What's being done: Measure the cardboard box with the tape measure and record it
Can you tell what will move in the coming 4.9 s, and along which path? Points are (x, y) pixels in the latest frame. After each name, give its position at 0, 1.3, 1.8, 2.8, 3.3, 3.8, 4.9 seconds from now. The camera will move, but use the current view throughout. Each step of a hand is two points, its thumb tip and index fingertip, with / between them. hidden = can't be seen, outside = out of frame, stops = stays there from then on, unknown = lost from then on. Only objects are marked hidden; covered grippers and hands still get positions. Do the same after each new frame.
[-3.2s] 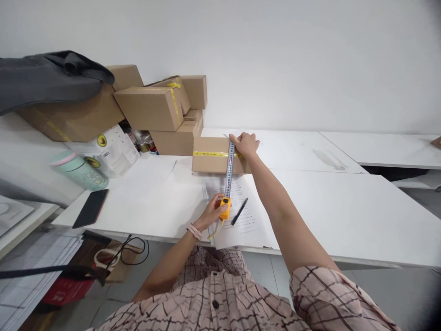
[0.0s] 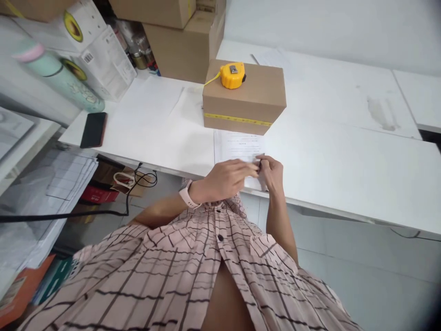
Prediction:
left hand: (243, 182)/(253, 176) (223, 181)/(228, 170) stops

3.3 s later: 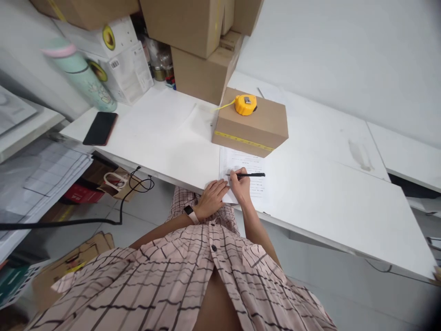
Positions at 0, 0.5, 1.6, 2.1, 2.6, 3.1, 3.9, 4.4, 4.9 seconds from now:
yellow tape measure: (245, 104) (245, 104) (245, 104) (245, 104) (245, 104) (245, 104) (271, 135) (240, 105) (208, 90)
black pen: (248, 175) (246, 177) (246, 176) (246, 176) (246, 175) (258, 180) stops
left hand: (225, 199)/(229, 188) (226, 199)/(230, 188) (225, 199)/(229, 188) (223, 199)/(229, 188) (224, 198)/(230, 188) (219, 189)/(231, 183) (281, 134)/(275, 124) (249, 98)/(242, 94) (219, 79)/(210, 82)
right hand: (232, 171)/(235, 176) (231, 174)/(234, 178) (231, 174)/(234, 178) (232, 173)/(234, 178) (232, 173)/(235, 178) (261, 175)/(257, 170) (292, 149)/(279, 145) (300, 106)/(293, 124) (284, 112)/(280, 120)

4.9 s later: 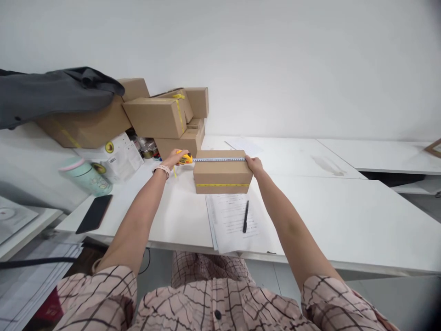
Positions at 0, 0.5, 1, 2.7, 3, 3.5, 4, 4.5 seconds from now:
yellow tape measure: (185, 158) (188, 158) (215, 212) (194, 176) (203, 169) (220, 203) (224, 207) (219, 213)
small cardboard box with yellow tape stripe: (222, 172) (222, 172) (222, 172) (226, 169) (226, 161) (222, 162) stops
left hand: (190, 151)/(185, 153) (192, 152)/(189, 155) (218, 197)/(221, 196) (195, 167)/(195, 168) (206, 163)/(204, 163) (224, 196)/(223, 196) (230, 203)/(227, 199) (222, 210)/(221, 204)
right hand: (246, 156)/(246, 162) (246, 157)/(247, 164) (236, 146)/(236, 152) (243, 149)/(242, 153) (237, 144)/(237, 149) (233, 137)/(235, 150) (228, 140)/(236, 149) (228, 141)/(235, 150)

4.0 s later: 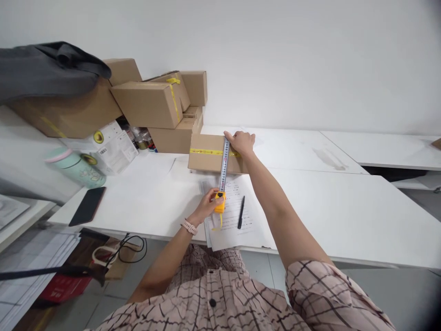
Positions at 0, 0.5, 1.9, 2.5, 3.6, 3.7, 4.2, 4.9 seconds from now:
yellow tape measure: (219, 202) (214, 209) (207, 204) (209, 195) stops
black pen: (241, 212) (241, 212) (238, 220) (245, 217) (226, 221) stops
left hand: (225, 199)/(223, 194) (217, 206)/(216, 199) (213, 211)/(204, 190) (211, 218)/(213, 206) (213, 245)/(216, 234) (212, 245)/(215, 234) (206, 242)/(214, 234) (207, 243)/(215, 234)
right hand: (226, 131)/(234, 141) (226, 132)/(233, 142) (232, 203)/(235, 209) (243, 207)/(239, 206) (209, 216)/(215, 221) stops

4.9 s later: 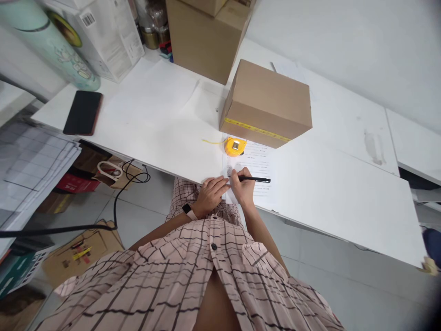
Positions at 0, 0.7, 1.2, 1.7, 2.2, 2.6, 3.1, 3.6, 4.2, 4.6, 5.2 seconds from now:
yellow tape measure: (235, 146) (235, 146) (235, 146) (235, 146) (235, 146) (235, 146) (235, 146) (258, 157) (228, 53) (214, 64) (221, 63)
black pen: (252, 178) (252, 178) (252, 178) (253, 178) (254, 178) (253, 177) (257, 176) (265, 177) stops
left hand: (220, 192)/(230, 187) (219, 192)/(230, 187) (219, 192)/(230, 187) (219, 192)/(230, 187) (220, 192)/(229, 187) (220, 192)/(230, 187) (221, 179)/(234, 171) (258, 166)/(261, 148) (239, 35)/(227, 34) (225, 48)/(215, 53) (233, 48)/(225, 55)
right hand: (234, 170)/(238, 180) (234, 170)/(239, 180) (235, 170)/(239, 179) (236, 170)/(240, 179) (237, 170)/(241, 179) (237, 170)/(241, 180) (268, 172)/(262, 164) (279, 159)/(269, 153) (350, 85)/(340, 105) (308, 95)/(307, 105) (302, 97)/(303, 109)

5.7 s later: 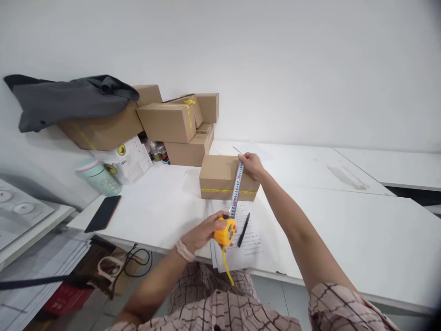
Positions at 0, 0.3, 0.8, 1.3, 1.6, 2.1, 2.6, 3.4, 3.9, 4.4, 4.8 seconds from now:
yellow tape measure: (225, 231) (232, 204) (237, 205) (202, 199) (199, 183) (222, 203) (229, 225) (226, 241) (227, 256) (225, 256) (209, 219)
left hand: (228, 220)/(230, 217) (235, 190)/(239, 199) (238, 189)/(243, 198) (207, 195)/(202, 191) (201, 176)/(199, 175) (225, 196)/(225, 192) (233, 219)/(232, 214) (230, 242)/(228, 228) (233, 262)/(232, 244) (233, 271)/(220, 231) (216, 230)/(207, 207)

